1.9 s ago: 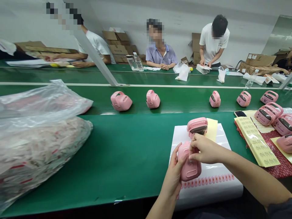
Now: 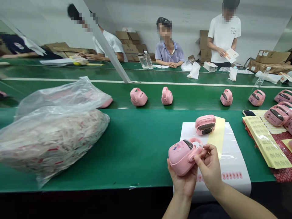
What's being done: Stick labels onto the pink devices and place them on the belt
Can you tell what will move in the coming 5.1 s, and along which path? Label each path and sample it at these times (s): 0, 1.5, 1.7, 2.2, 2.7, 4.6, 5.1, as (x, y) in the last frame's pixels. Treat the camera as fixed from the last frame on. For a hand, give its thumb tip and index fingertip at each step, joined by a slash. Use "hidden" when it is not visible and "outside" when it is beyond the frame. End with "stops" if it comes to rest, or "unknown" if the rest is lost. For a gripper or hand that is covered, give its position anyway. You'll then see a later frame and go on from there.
pink toy speaker with handle: (184, 156) (172, 158) (160, 158) (165, 159) (194, 173) (209, 172) (212, 95)
left hand: (173, 158)/(187, 146) (158, 161)/(170, 145) (142, 164)/(157, 145) (149, 165)/(161, 148) (199, 195)/(191, 157) unknown
right hand: (196, 155)/(202, 148) (198, 163)/(199, 153) (185, 194)/(176, 188) (189, 179)/(189, 168) (200, 167)/(197, 147) (211, 160)/(206, 140) (219, 91)/(223, 82)

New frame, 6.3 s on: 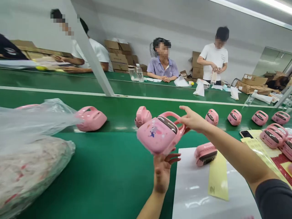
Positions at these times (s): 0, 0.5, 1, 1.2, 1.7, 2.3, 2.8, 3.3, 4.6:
pink toy speaker with handle: (160, 134) (183, 200) (179, 201) (183, 197) (189, 198) (203, 201) (202, 201) (202, 201) (188, 201)
left hand: (158, 168)/(168, 148) (166, 213)/(173, 184) (165, 210)/(172, 184) (176, 196)/(178, 181) (186, 196)/(184, 178) (201, 191)/(193, 173) (201, 191)/(193, 174) (200, 191)/(193, 174) (182, 193)/(184, 182)
right hand: (178, 123)/(178, 108) (214, 176)/(214, 174) (215, 184)/(216, 185) (216, 182)/(218, 184) (216, 190)/(219, 189) (209, 201)/(211, 197) (208, 204)/(211, 202) (208, 203)/(212, 203) (257, 200)/(251, 192)

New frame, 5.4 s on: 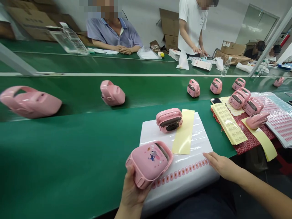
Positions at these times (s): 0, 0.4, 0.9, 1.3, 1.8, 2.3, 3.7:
pink toy speaker with handle: (150, 162) (145, 165) (154, 168) (169, 173) (169, 173) (167, 174) (167, 178)
left hand: (136, 160)/(138, 150) (123, 167)/(132, 154) (157, 175)/(143, 154) (175, 178)/(160, 168) (176, 177)/(165, 169) (174, 178)/(164, 168) (174, 182)/(158, 177)
right hand: (211, 163)/(201, 154) (214, 164)/(208, 157) (208, 155)/(209, 146) (186, 168)/(182, 160) (184, 176)/(178, 170) (181, 177)/(168, 172) (183, 182)/(177, 182)

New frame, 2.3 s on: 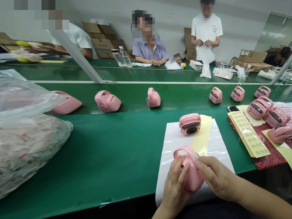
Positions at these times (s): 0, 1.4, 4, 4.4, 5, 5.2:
pink toy speaker with handle: (191, 170) (191, 173) hidden hidden (180, 176) (182, 171)
left hand: (194, 176)/(188, 164) (195, 180)/(184, 170) unknown
right hand: (203, 174)/(197, 165) (204, 180)/(203, 177) (207, 190)/(204, 165) (226, 177)/(222, 161) (226, 169)/(230, 161) (214, 175)/(225, 168)

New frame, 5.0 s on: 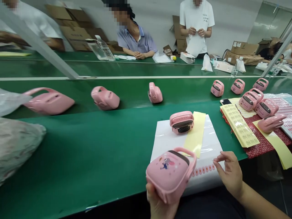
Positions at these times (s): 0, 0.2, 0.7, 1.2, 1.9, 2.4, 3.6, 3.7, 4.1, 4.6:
pink toy speaker with handle: (170, 173) (171, 168) (170, 176) (169, 175) (175, 177) (175, 176) (164, 173) (164, 173) (167, 164) (176, 166)
left hand: (146, 186)/(156, 164) (155, 184)/(165, 160) (152, 198)/(177, 165) (153, 192)/(176, 166) (168, 176)/(181, 163) (163, 180)/(179, 166) unknown
right hand: (217, 162)/(220, 154) (204, 170)/(213, 163) (194, 174)/(208, 174) (193, 174)/(204, 169) (195, 173)/(197, 156) (189, 176)/(184, 167) (191, 167)/(194, 151) (191, 165)/(194, 150) (190, 156)/(194, 144) (196, 156)/(195, 149)

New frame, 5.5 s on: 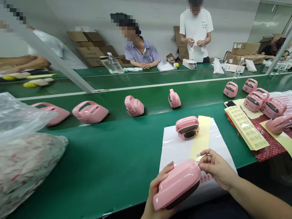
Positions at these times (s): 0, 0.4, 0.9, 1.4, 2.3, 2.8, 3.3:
pink toy speaker with handle: (178, 184) (181, 180) (179, 191) (178, 194) (182, 198) (186, 192) (207, 164)
left hand: (180, 200)/(167, 177) (187, 189)/(175, 169) (173, 186)/(169, 192) (177, 192)/(170, 191) (186, 204)/(173, 194) (190, 216)/(177, 182) unknown
right hand: (198, 166)/(201, 156) (199, 163)/(203, 149) (201, 171)/(203, 152) (197, 179)/(198, 158) (192, 185)/(189, 152) (192, 183)/(185, 155) (211, 156)/(208, 131)

